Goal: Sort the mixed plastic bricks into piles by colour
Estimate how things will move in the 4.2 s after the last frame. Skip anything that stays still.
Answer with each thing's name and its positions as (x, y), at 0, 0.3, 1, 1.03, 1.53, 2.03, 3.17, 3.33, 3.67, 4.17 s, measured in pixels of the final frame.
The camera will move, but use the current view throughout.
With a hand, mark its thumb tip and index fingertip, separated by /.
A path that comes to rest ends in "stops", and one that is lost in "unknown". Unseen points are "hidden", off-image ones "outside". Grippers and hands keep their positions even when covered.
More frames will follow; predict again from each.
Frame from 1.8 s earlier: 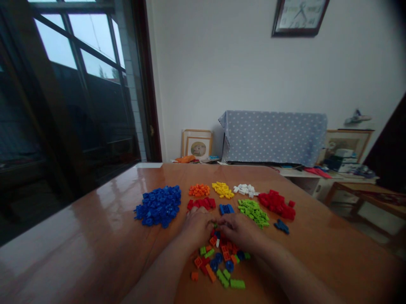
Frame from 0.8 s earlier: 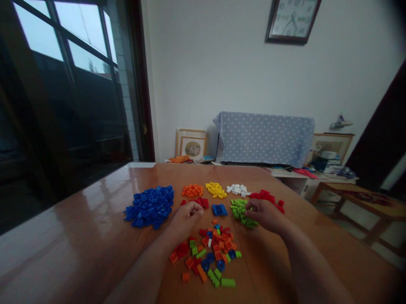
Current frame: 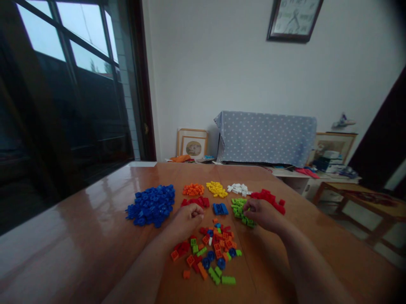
small blue brick: (233, 253) (233, 253) (233, 253) (233, 253) hidden hidden (225, 228) (225, 227) (222, 225) (217, 221)
left hand: (203, 217)/(204, 217) (205, 230)/(210, 229) (199, 230)/(206, 231) (199, 230)/(206, 231) (210, 235)/(212, 232) (206, 240)/(211, 234) (163, 193)/(159, 192) (161, 194)/(157, 192) (184, 198)/(183, 195) (215, 226)/(215, 225)
right hand: (248, 215)/(245, 214) (237, 229)/(233, 230) (227, 237)/(226, 236) (227, 237)/(227, 236) (240, 259)/(237, 251) (240, 255)/(235, 249) (229, 232)/(228, 232) (229, 231)/(229, 232) (225, 229)/(226, 229) (220, 226)/(219, 225)

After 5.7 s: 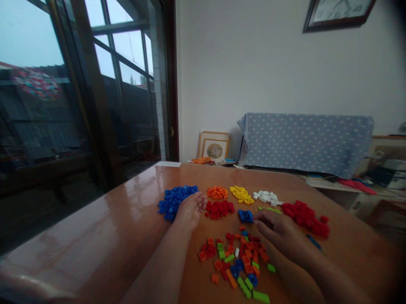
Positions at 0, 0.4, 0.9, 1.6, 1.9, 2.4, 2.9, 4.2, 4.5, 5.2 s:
small white brick: (237, 253) (237, 253) (237, 253) (237, 253) (237, 253) (237, 249) (240, 250) (273, 194) hidden hidden
long lime green brick: (261, 296) (261, 296) (261, 296) (261, 286) (261, 282) (258, 278) stops
left hand: (201, 194)/(201, 194) (233, 220)/(232, 220) (232, 235)/(237, 234) (228, 233)/(231, 231) (229, 238)/(235, 239) (235, 252)/(238, 250) (234, 252)/(241, 254) (219, 218)/(223, 218) (217, 217)/(221, 217) (215, 217)/(220, 216)
right hand: (258, 223)/(255, 227) (268, 241)/(263, 242) (262, 252)/(253, 249) outside/(251, 283) (255, 271)/(252, 262) (252, 248)/(246, 248) (251, 253)/(244, 250) (272, 194)/(275, 198) unknown

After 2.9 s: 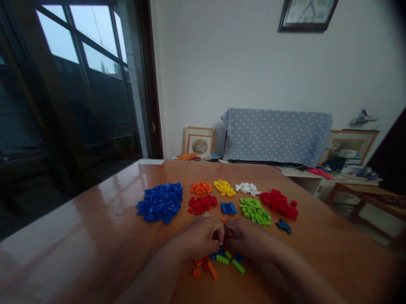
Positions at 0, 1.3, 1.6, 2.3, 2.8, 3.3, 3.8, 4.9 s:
small white brick: (221, 242) (252, 185) hidden hidden hidden hidden hidden hidden
left hand: (215, 245)/(221, 246) (201, 214)/(205, 213) (199, 213)/(203, 212) (197, 213)/(203, 212) (202, 217)/(207, 216) (203, 220)/(208, 219) stops
right hand: (231, 244)/(224, 242) (251, 186)/(253, 190) unknown

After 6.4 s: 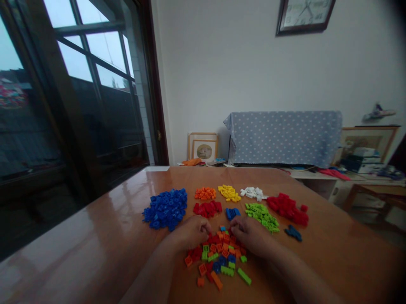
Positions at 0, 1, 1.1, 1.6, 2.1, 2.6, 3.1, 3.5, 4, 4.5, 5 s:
small red brick: (209, 234) (191, 209) (192, 209) hidden hidden hidden hidden hidden hidden hidden hidden
small red brick: hidden hidden hidden (209, 238) (208, 234) (199, 210) (198, 210) (198, 211) hidden hidden hidden
small red brick: hidden hidden hidden hidden hidden hidden hidden (204, 241) (204, 240) (199, 222) (200, 223)
left hand: (204, 238)/(210, 236) (192, 213)/(197, 212) (190, 213)/(196, 213) (195, 215)/(200, 212) (207, 240)/(211, 239) (199, 216)/(200, 216) (197, 216)/(202, 213) (198, 218)/(203, 215) (204, 244)/(206, 240) (196, 222)/(199, 224) (198, 229)/(198, 228)

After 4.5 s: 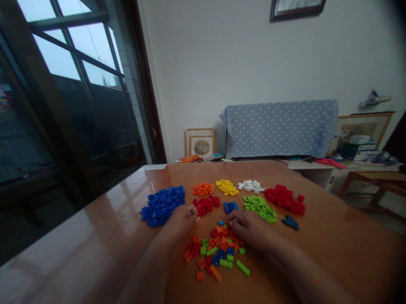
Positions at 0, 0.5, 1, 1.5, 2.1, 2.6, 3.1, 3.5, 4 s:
small red brick: (197, 218) (198, 219) (188, 202) (193, 202) hidden hidden hidden hidden hidden
small red brick: hidden hidden hidden (214, 233) (214, 233) (212, 228) (210, 225) (199, 204) (193, 198)
left hand: (194, 218)/(197, 220) (196, 225)/(197, 224) (188, 205)/(189, 203) (191, 207)/(196, 209) (210, 228)/(212, 227) (205, 229)/(210, 228) (208, 229)/(212, 230) (199, 210)/(201, 210) (192, 201)/(195, 202)

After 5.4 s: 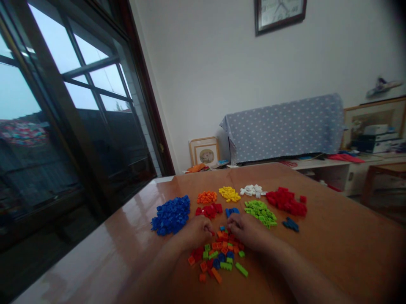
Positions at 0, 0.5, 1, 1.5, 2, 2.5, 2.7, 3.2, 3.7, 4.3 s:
small red brick: (213, 234) (205, 207) (207, 210) hidden hidden hidden hidden hidden hidden hidden
small orange brick: hidden hidden (220, 233) (218, 233) (218, 231) (205, 205) (206, 205) (203, 205) hidden hidden
left hand: (209, 234)/(212, 235) (201, 209)/(206, 210) (204, 214)/(209, 213) (214, 241)/(219, 243) (215, 237)/(214, 241) (205, 207)/(203, 211) (205, 206)/(203, 211) (204, 209)/(203, 214) (220, 235)/(226, 236) (210, 230)/(213, 228)
right hand: (232, 226)/(230, 229) (232, 226)/(230, 227) (232, 226)/(231, 228) (233, 227)/(232, 229) (232, 226)/(231, 228) (233, 225)/(231, 227) (233, 225)/(231, 227) (233, 225)/(232, 227) (237, 232)/(236, 236) (240, 228)/(239, 232)

